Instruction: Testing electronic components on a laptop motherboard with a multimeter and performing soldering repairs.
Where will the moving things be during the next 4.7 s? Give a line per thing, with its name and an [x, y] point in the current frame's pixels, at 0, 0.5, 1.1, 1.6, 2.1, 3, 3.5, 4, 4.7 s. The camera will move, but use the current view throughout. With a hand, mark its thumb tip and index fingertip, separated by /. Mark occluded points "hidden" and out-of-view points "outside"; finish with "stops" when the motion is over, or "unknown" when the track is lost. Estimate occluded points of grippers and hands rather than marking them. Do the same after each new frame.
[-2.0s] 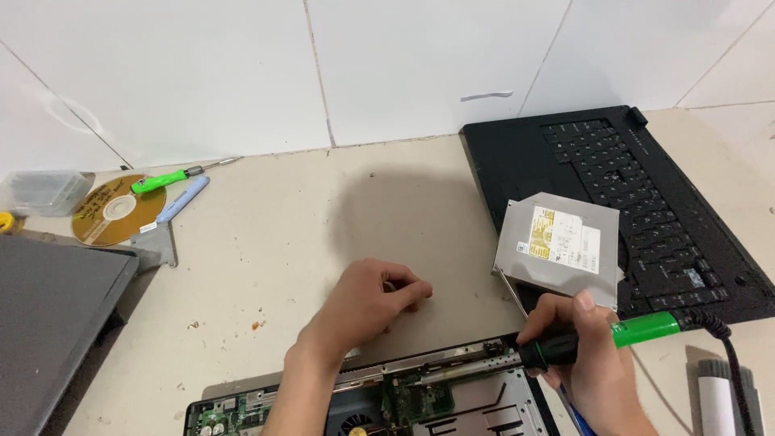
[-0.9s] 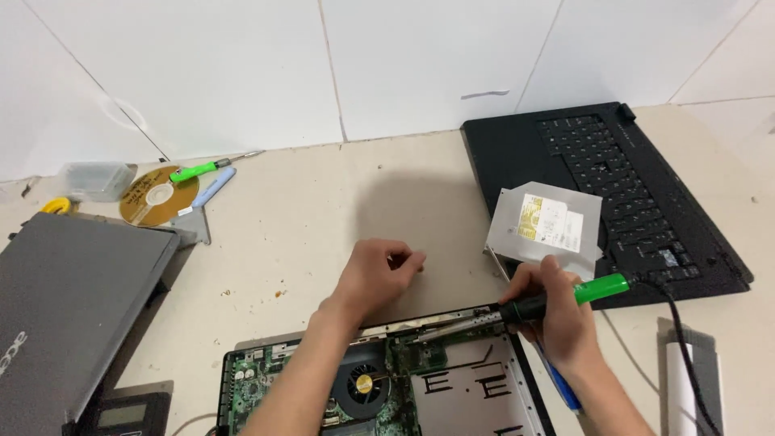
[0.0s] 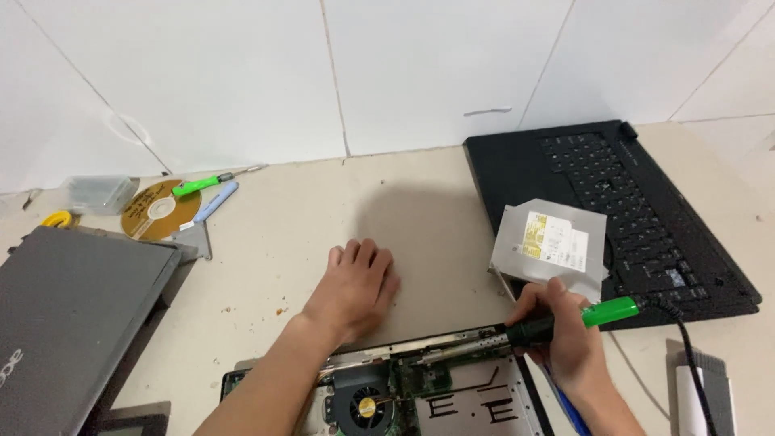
right hand: [554, 279]/[515, 329] [557, 283]/[515, 329] [573, 285]/[521, 328] [551, 298]/[526, 332] [551, 297]/[534, 334] [549, 298]/[537, 334] [554, 297]/[535, 333] [554, 294]/[534, 333] [556, 289]/[536, 331]

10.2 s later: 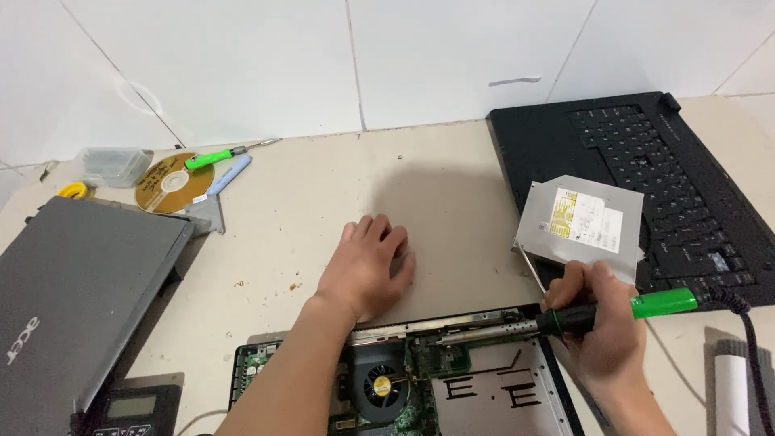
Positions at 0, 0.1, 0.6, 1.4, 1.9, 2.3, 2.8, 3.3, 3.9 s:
green and black soldering iron: [570, 320] [570, 320] [571, 320] [587, 316] stops
right hand: [597, 262]/[567, 311] [598, 261]/[567, 312] [597, 262]/[567, 312] [618, 256]/[589, 306] [612, 259]/[588, 304] stops

